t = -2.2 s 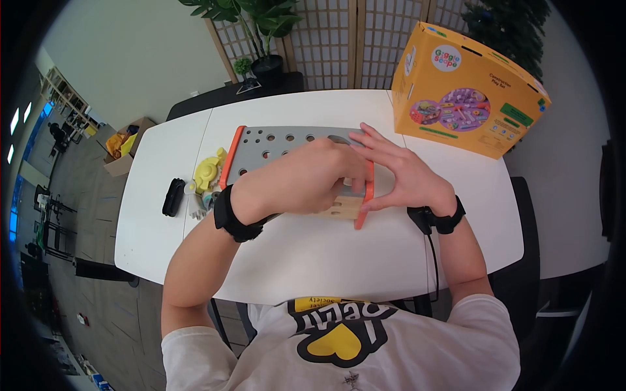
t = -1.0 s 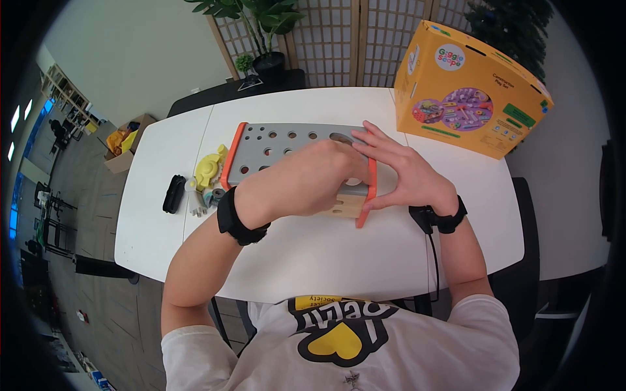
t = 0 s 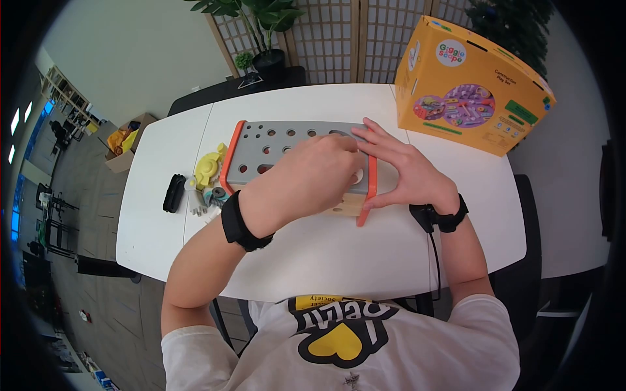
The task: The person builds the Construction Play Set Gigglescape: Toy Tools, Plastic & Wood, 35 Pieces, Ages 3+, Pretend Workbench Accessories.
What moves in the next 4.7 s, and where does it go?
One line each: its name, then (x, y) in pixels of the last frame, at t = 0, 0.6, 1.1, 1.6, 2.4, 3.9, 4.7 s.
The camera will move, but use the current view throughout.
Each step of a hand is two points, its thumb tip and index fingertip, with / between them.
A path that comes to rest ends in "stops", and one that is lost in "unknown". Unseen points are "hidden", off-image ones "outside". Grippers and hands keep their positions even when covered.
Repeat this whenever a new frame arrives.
wooden toy toolbox with orange ends: (296, 161) (296, 161) (296, 161) (296, 161) (296, 161) (301, 152) (348, 155)
white toy bolt: (357, 175) (355, 180) (353, 175) (351, 169) (347, 164) stops
gray toy bolt: hidden hidden hidden (206, 207) (210, 204) (304, 185) (288, 173)
left hand: (348, 180)/(352, 171) (347, 186)/(353, 175) (347, 187)/(348, 177) (343, 199)/(351, 175) (205, 207)/(208, 193) (307, 198)/(299, 190) (272, 199)/(307, 192)
right hand: (366, 208)/(354, 144) (366, 207)/(354, 144) (368, 207)/(353, 145) (362, 206)/(357, 144) (358, 201)/(364, 141) (357, 199)/(364, 144) (421, 175)/(420, 160)

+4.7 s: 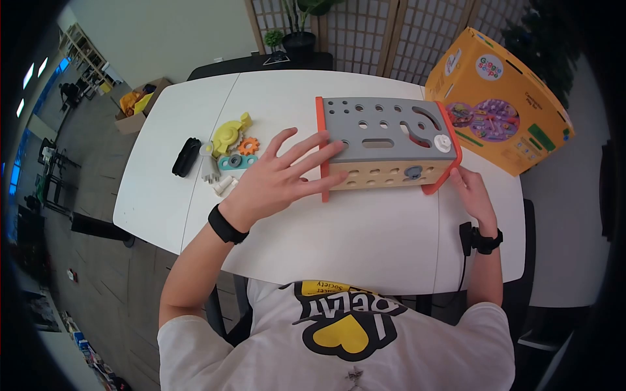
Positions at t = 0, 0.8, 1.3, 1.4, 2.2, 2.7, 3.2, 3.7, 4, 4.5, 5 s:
wooden toy toolbox with orange ends: (384, 143) (363, 135) (361, 152) (358, 154) (354, 171) stops
gray toy bolt: (413, 172) (413, 172) (413, 172) (413, 172) (413, 172) (413, 172) (413, 172) (413, 172) (413, 172) (334, 151) (337, 152)
gray toy nut: (235, 160) (235, 160) (235, 160) (235, 160) (235, 160) (236, 159) (266, 144) (303, 135) (370, 91) (358, 129) (351, 152)
left hand: (299, 174)/(340, 172) (297, 164)/(315, 136) (305, 184)/(308, 154) (303, 185)/(305, 158) (280, 206)/(284, 195) (235, 167)/(233, 156) (263, 155)/(263, 140) (298, 141)/(300, 124) (305, 142)/(304, 138) (324, 153)/(312, 150) (324, 155)/(320, 153)
right hand: (445, 177)/(444, 163) (437, 144)/(433, 126) (412, 77)/(409, 78) (402, 72)/(400, 75) (340, 81)/(344, 83) (347, 85)/(344, 73) (330, 137)/(316, 112) (312, 147)/(304, 124) (374, 102)/(369, 96) (368, 138)/(366, 140) (348, 149)/(357, 161)

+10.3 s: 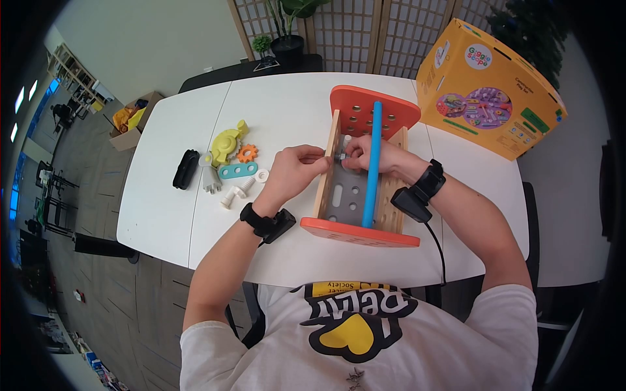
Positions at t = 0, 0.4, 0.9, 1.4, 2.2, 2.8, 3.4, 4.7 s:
gray toy bolt: (335, 157) (335, 157) (336, 158) (336, 156) (336, 156) (337, 157) (335, 156) (374, 125)
right hand: (339, 157)/(348, 164) (340, 158)/(344, 153) (341, 149)/(345, 157) (341, 167)/(343, 162) (337, 157)/(345, 160) (340, 159)/(345, 162) (337, 156)/(344, 159) (363, 152)/(365, 143)

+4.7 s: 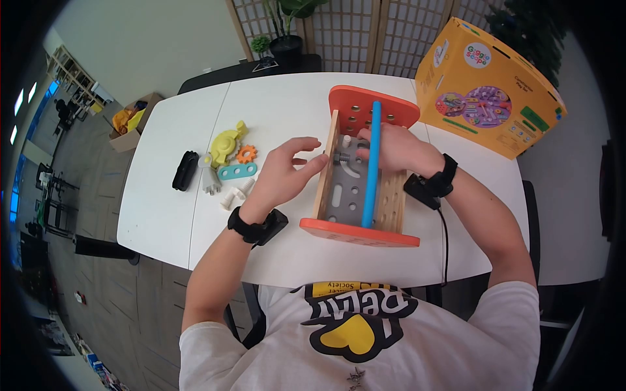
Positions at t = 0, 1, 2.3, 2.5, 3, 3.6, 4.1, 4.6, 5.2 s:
wooden toy toolbox with orange ends: (361, 170) (347, 148) (347, 114) (352, 121) (355, 126) stops
white toy bolt: (243, 190) (243, 190) (243, 190) (243, 190) (243, 190) (243, 190) (246, 187) (242, 190) (228, 197)
left hand: (324, 162)/(320, 154) (267, 153)/(274, 179) (286, 161)/(271, 113) (285, 170)/(280, 118) (287, 178)/(287, 138) (243, 198)/(235, 182) (241, 198)/(238, 189) (242, 200)/(236, 188) (222, 212)/(222, 201)
right hand: (362, 152)/(364, 143) (414, 85)/(395, 105) (414, 145)/(413, 104) (411, 156)/(415, 115) (413, 161)/(415, 120) (381, 168)/(372, 147) (291, 212)/(284, 201) (262, 180)/(256, 163) (253, 166)/(253, 157)

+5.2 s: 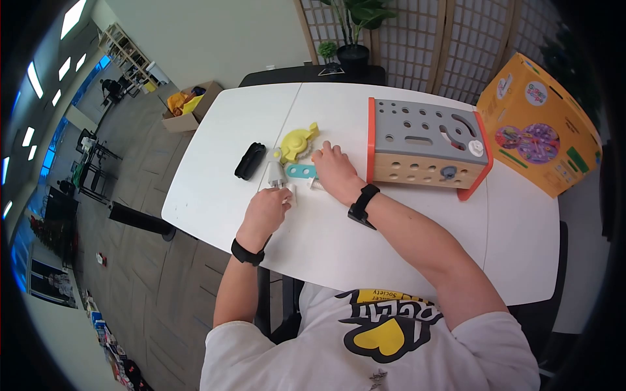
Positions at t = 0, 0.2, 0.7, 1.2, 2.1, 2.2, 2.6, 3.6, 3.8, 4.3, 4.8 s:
white toy bolt: (291, 194) (297, 177) (301, 155) (337, 154) (418, 182) (418, 182) (418, 182) hidden hidden hidden (412, 175)
orange toy gear: (309, 149) (306, 148) (317, 139) (330, 154) (417, 187) (418, 186) (418, 180) (422, 172) (421, 171) (421, 166) (411, 167)
left hand: (286, 207)/(287, 197) (288, 191)/(290, 180) (291, 172)/(291, 159) (327, 167)/(321, 151) (407, 198)/(404, 178) (406, 197)/(406, 171) (412, 193)/(427, 147) (415, 181)/(426, 145) (414, 180)/(425, 145) (417, 183)/(425, 145) (288, 150)/(276, 133)
right hand: (322, 168)/(322, 159) (305, 155)/(309, 151) (324, 147)/(324, 135) (344, 165)/(338, 146) (419, 196)/(417, 179) (419, 195)/(418, 177) (421, 188)/(418, 172) (429, 182)/(420, 164) (430, 182)/(420, 163) (458, 179)/(452, 162) (462, 146)/(463, 125)

